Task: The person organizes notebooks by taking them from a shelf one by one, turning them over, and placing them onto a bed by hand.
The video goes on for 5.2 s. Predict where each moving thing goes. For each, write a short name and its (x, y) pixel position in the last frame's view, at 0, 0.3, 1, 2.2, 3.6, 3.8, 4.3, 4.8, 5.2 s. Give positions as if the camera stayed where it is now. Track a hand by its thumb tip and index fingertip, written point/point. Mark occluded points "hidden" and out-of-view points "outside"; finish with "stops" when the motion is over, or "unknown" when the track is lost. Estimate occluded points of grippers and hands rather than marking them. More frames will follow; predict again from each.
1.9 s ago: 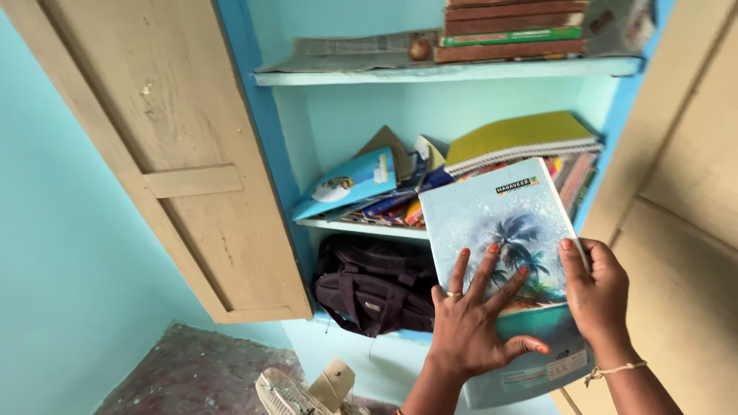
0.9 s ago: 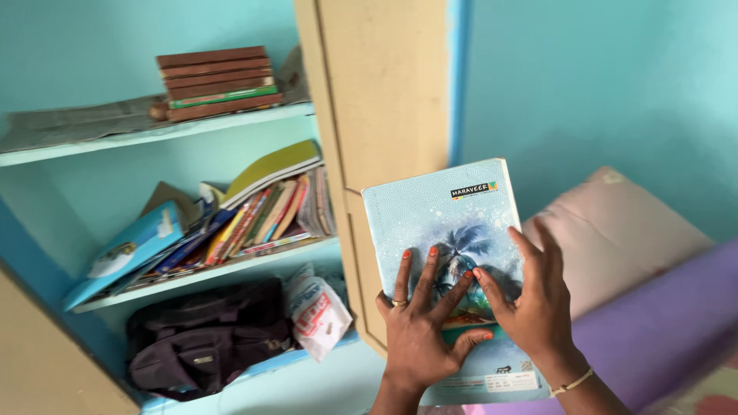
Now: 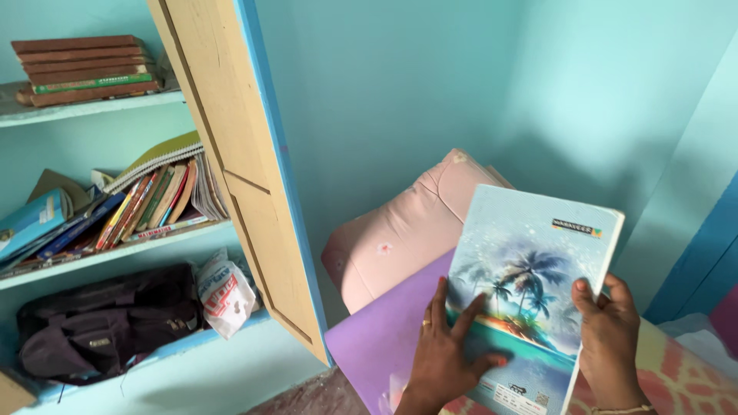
palm tree cover notebook: (526, 300) (560, 331) (546, 355) (537, 324) hidden hidden hidden hidden hidden
left hand: (505, 366)/(483, 296) outside/(498, 345) (491, 410)/(481, 365) (473, 299)/(461, 269) (103, 212)/(91, 189) (97, 208)/(88, 190) (120, 171)/(116, 157) (164, 159)/(154, 137) (174, 158)/(166, 137)
right hand: (579, 283)/(583, 278) (612, 317)/(617, 311) (588, 350)/(593, 349) (542, 287)/(540, 260) (169, 138)/(163, 135) (155, 132)/(158, 135) (158, 120)/(160, 125) (181, 111)/(184, 116) (189, 113)/(191, 118)

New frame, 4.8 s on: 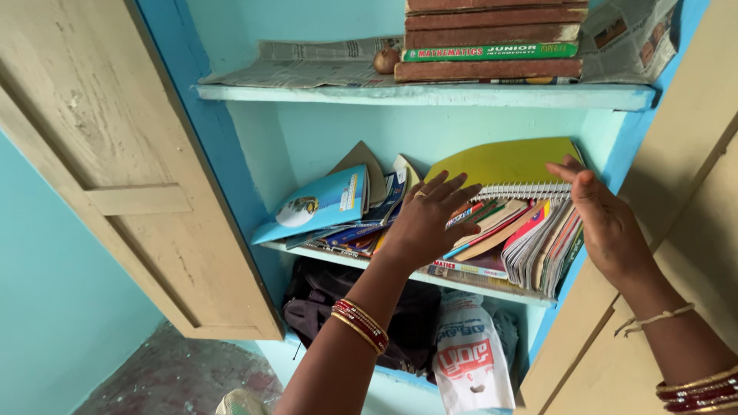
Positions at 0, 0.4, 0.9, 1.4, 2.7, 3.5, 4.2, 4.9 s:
yellow spiral notebook: (505, 166) (505, 166) (505, 166) (476, 153) (485, 157) (490, 167) (479, 218) (516, 300)
left hand: (479, 230)/(477, 186) (478, 213)/(483, 177) (462, 205)/(461, 185) (459, 204)/(459, 183) (448, 190)/(456, 182) (379, 203)/(395, 194) (397, 203)/(437, 197) (463, 294)/(463, 262)
right hand: (583, 178)/(552, 168) (566, 165)/(542, 161) (492, 202)/(495, 166) (488, 203)/(489, 185) (501, 185)/(526, 170) (527, 173)/(535, 159) (550, 201)/(546, 186) (538, 244)/(566, 202)

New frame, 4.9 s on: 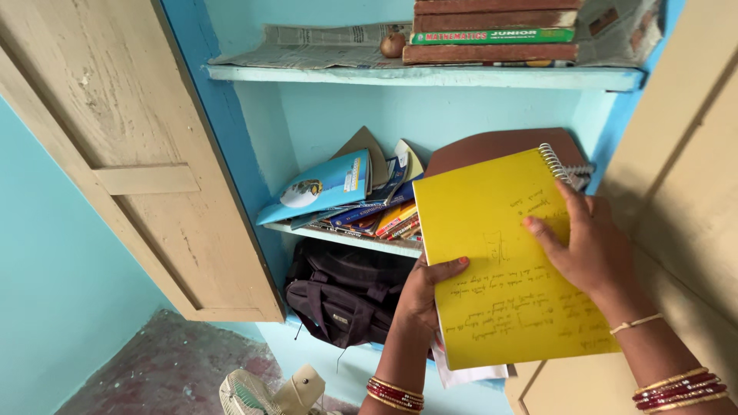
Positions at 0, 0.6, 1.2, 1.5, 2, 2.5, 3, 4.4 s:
yellow spiral notebook: (513, 263) outside hidden hidden hidden hidden hidden hidden
left hand: (463, 264)/(464, 236) outside/(490, 368) outside unknown
right hand: (535, 220)/(563, 182) outside/(671, 384) unknown

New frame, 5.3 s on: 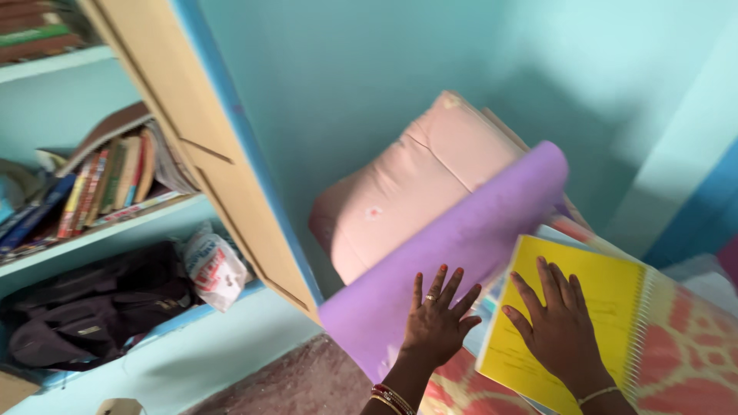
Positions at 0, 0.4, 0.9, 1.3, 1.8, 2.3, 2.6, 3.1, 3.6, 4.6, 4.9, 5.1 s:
brown and orange spiral notebook: (106, 133) (106, 133) (106, 133) (106, 133) (106, 133) (106, 133) (106, 133) (106, 133) (121, 116) (140, 119) (125, 118) (134, 120)
left hand: (479, 318)/(478, 284) (372, 285)/(372, 251) (265, 256)/(261, 224) (198, 239)/(191, 211) (150, 200)/(142, 181) (146, 182)/(134, 165) (132, 185)/(127, 175) (98, 169)/(95, 166) (97, 156)/(94, 153) (128, 150)/(141, 160) (133, 145)/(134, 141) (139, 148)/(142, 150)
right hand: (506, 309)/(515, 271) (388, 275)/(395, 240) (265, 243)/(269, 213) (198, 222)/(196, 193) (151, 162)/(151, 143) (135, 146)/(134, 133) (147, 147)/(140, 135) (136, 142)/(131, 124) (149, 145)/(132, 117) (150, 142)/(135, 123) (141, 152)/(136, 126) (126, 135)/(134, 114)

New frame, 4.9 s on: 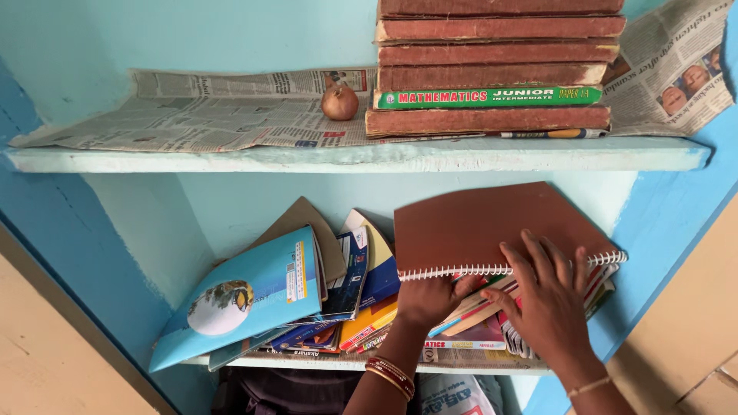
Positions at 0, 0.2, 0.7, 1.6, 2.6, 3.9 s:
brown and orange spiral notebook: (498, 231) (494, 227) (492, 233) (458, 317) outside hidden
left hand: (481, 276)/(467, 253) (476, 274)/(461, 264) (481, 282)/(458, 263) (456, 351)/(459, 326) outside unknown
right hand: (487, 293)/(505, 247) (509, 277)/(552, 250) (513, 257)/(478, 229) (487, 409)/(469, 331) outside unknown

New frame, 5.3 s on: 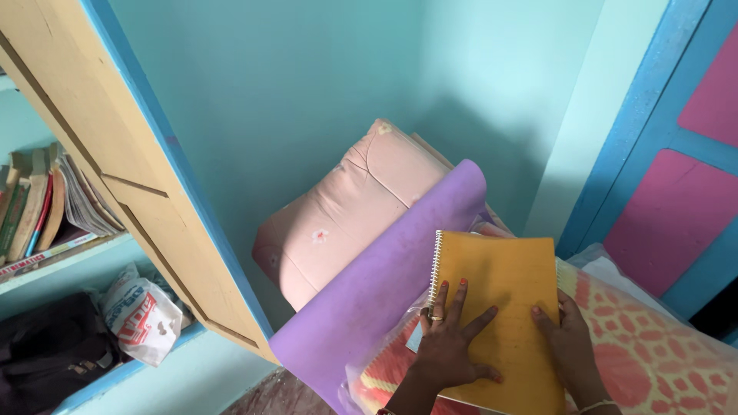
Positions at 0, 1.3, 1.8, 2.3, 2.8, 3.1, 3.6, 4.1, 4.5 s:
brown and orange spiral notebook: (496, 320) (513, 284) (515, 278) (510, 282) (510, 282) hidden hidden hidden hidden
left hand: (501, 384)/(494, 311) (500, 362)/(485, 307) (492, 357)/(482, 298) (464, 331)/(469, 294) (379, 296)/(376, 260) (294, 284)/(286, 248) (147, 291)/(129, 253) (33, 298)/(9, 271) outside
right hand: (534, 309)/(541, 293) (491, 323)/(494, 292) (486, 316)/(494, 287) (482, 309)/(490, 279) (401, 270)/(408, 229) (306, 260)/(311, 217) (134, 256)/(129, 212) (22, 243)/(14, 202) outside

